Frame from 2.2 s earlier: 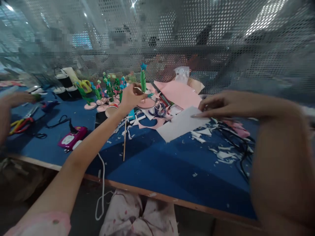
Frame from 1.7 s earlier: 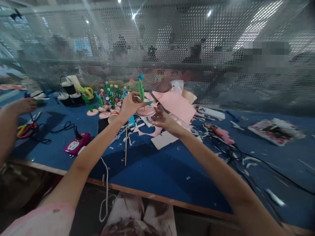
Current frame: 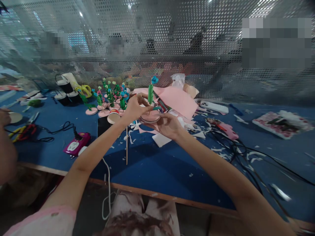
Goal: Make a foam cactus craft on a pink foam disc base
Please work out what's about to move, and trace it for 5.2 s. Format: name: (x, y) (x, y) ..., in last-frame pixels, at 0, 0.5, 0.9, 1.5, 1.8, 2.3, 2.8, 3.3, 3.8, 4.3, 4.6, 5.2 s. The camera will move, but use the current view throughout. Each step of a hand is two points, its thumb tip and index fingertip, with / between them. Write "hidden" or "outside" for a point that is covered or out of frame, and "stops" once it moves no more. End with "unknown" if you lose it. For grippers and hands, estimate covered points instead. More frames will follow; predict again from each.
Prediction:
green foam cactus with blue flower on pink disc: (151, 104) (117, 90) (85, 101) (88, 111) (91, 112) (95, 114) (98, 116) stops
left hand: (156, 108)/(149, 100) (122, 92)/(113, 89) (91, 106)/(84, 102) (92, 115)/(88, 112) (94, 116)/(91, 112) (98, 116)/(95, 113) (100, 118)/(98, 115) stops
right hand: (157, 115)/(148, 113) (152, 114)/(144, 119) (130, 138)/(129, 132) (91, 136)/(93, 126) (99, 134)/(101, 123) (107, 131)/(110, 121) (107, 132)/(111, 122) (107, 133)/(111, 123) (106, 132)/(110, 122) stops

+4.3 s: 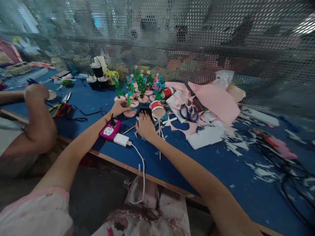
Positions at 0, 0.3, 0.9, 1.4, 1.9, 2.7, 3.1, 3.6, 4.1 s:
right hand: (137, 122)/(140, 113) (136, 121)/(140, 112) (136, 122)/(140, 113) (136, 122)/(140, 113) (136, 122)/(140, 112) (135, 122)/(140, 113) (141, 115)/(138, 107) (141, 111)/(138, 104) (140, 112)/(138, 107)

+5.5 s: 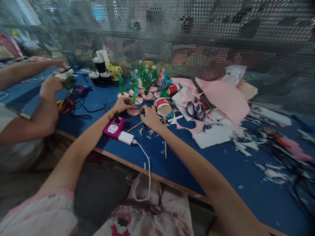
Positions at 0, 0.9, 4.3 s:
wide pink foam sheet: (225, 100) (225, 100) (260, 84)
left hand: (136, 108)/(133, 104) (121, 104)/(126, 90) (211, 114)/(209, 119)
right hand: (144, 115)/(140, 112) (154, 116)/(154, 116) (263, 73)/(248, 72)

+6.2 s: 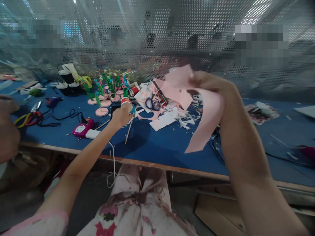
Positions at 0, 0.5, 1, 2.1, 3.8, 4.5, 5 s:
red and white paper cup: (126, 103) (127, 101) (126, 95) (129, 96) (135, 105) (147, 114) (158, 122)
long pink foam strip: hidden (175, 145) (179, 145) (175, 138) stops
white marker with black end: hidden hidden hidden hidden (172, 101) (176, 108) (165, 116)
left hand: (132, 115)/(126, 108) (131, 103)/(120, 96) (127, 95)/(120, 93) (127, 98)/(125, 98) (141, 111)/(133, 104) (148, 123)/(146, 105) (148, 120)/(153, 120)

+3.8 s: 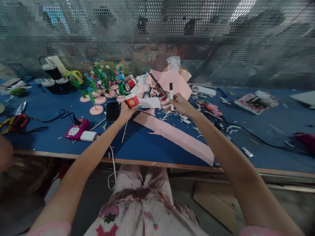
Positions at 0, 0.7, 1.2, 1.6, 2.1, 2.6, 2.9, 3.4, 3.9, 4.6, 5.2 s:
red and white paper cup: (132, 102) (146, 111) (159, 120) (161, 121) (166, 121) (171, 112) (165, 105) (159, 109) (148, 116) stops
long pink foam strip: (175, 136) (175, 136) (175, 136) (175, 136) (175, 136) (180, 137) (179, 134) stops
white marker with black end: (172, 96) (177, 104) (166, 113) (171, 113) (182, 108) (188, 107) (181, 105) (175, 106) (158, 110) (178, 100) (174, 108)
left hand: (139, 107)/(130, 100) (147, 120)/(144, 101) (148, 119)/(153, 118) (146, 110)/(146, 116) (135, 111)/(137, 110) (150, 130)/(157, 123) (155, 132)/(160, 124) (140, 121)/(143, 114) (135, 106)/(136, 105) (144, 117)/(149, 108) (145, 116)/(149, 108)
right hand: (165, 100)/(169, 99) (179, 94)/(175, 101) (159, 107)/(154, 118) (168, 106)/(163, 119) (167, 121)/(177, 112) (172, 113)/(183, 108) (171, 101)/(180, 101) (162, 108)/(171, 106) (146, 118)/(154, 110) (170, 105)/(174, 101) (166, 114)/(172, 103)

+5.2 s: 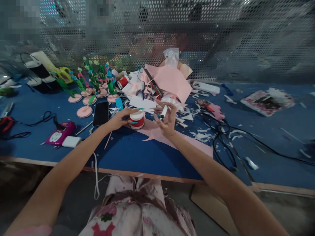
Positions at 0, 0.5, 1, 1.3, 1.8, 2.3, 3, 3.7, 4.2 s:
white marker with black end: (164, 112) (177, 115) (163, 131) (148, 135) (144, 135) (148, 134) (155, 127) (155, 118) (151, 114)
right hand: (154, 119)/(163, 106) (176, 104)/(166, 112) (153, 123)/(154, 131) (137, 131)/(143, 138) (135, 132)/(136, 137) (137, 131)/(143, 137) (143, 126)/(148, 131) (145, 112)/(149, 121) (145, 109)/(149, 118)

